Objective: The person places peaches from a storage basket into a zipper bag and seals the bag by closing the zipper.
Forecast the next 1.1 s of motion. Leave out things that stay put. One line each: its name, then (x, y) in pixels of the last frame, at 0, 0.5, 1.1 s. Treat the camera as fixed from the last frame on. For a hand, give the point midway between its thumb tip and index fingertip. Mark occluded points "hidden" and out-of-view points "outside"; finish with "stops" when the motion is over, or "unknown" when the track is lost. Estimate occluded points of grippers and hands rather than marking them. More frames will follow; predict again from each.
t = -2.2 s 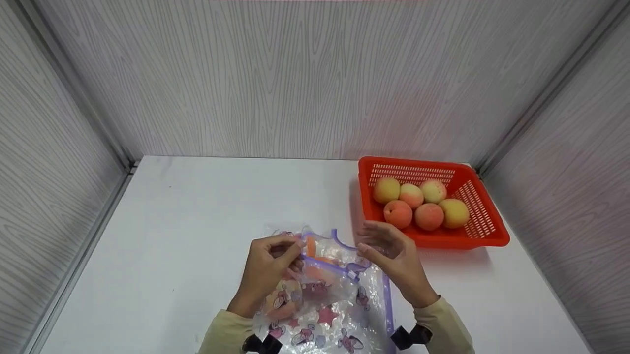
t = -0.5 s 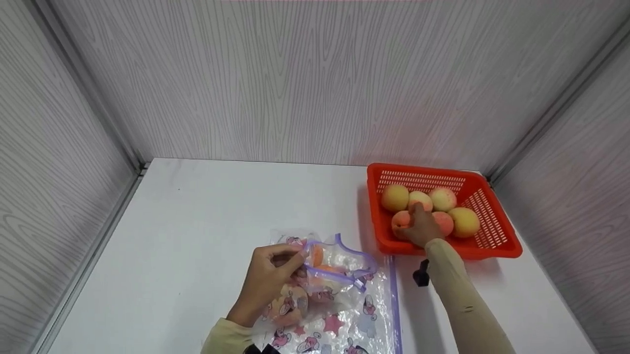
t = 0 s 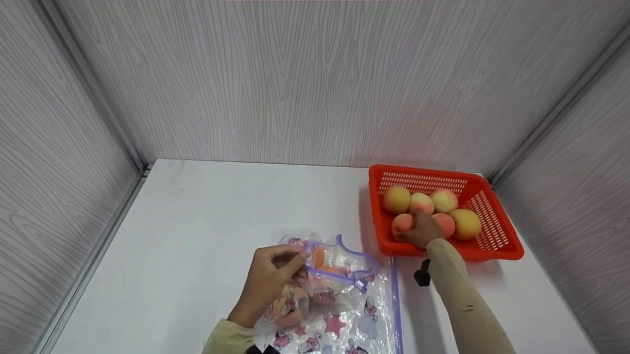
pink and yellow peach: hidden (411, 216) (425, 197)

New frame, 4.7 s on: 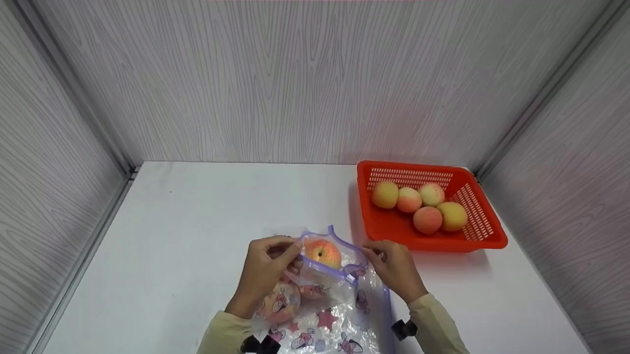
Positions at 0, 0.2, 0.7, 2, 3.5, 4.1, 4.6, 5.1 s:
pink and yellow peach: (322, 257) (322, 257) (320, 253) (323, 243) stops
pink and yellow peach: (427, 219) (427, 219) (427, 219) (427, 219) (426, 219) (424, 221) (423, 223) (427, 194)
left hand: (300, 240) (299, 240) (291, 234) (281, 223) stops
right hand: (358, 244) (357, 248) (350, 249) (365, 235) (422, 209) (417, 214) (413, 215) (425, 186)

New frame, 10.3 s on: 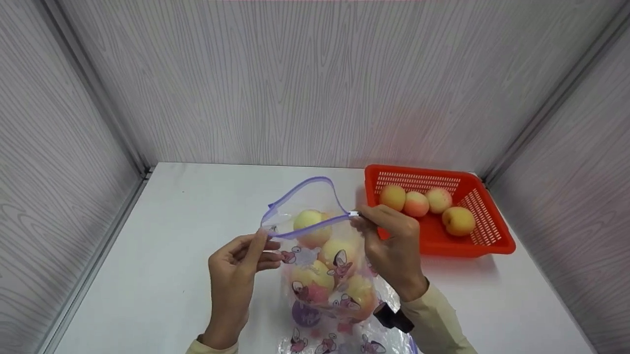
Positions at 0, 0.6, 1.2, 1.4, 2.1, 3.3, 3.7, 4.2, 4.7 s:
pink and yellow peach: (312, 228) (310, 237) (333, 252) (331, 255) (326, 256) hidden hidden hidden hidden
left hand: (261, 229) (267, 222) (246, 224) (242, 226) (241, 228) (325, 208) (379, 227) (375, 227) (370, 227)
right hand: (348, 210) (362, 207) (395, 220) (395, 224) (382, 226) unknown

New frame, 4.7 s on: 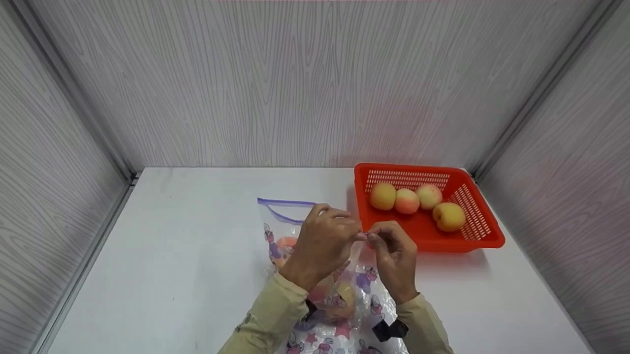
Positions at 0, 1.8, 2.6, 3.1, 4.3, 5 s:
left hand: (358, 228) (338, 226) (332, 228) (323, 226) (252, 219) (255, 217)
right hand: (364, 229) (354, 226) (361, 229) (363, 229) (377, 223) (353, 207)

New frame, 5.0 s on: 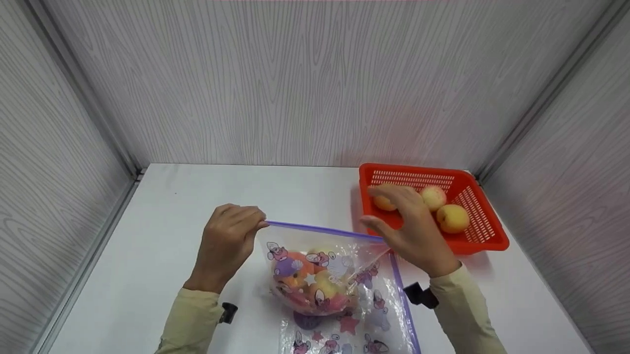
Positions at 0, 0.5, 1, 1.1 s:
printed clear zipper bag with purple seal: (318, 268) (313, 266) (309, 218) hidden
right hand: (359, 207) (328, 230) (316, 187) unknown

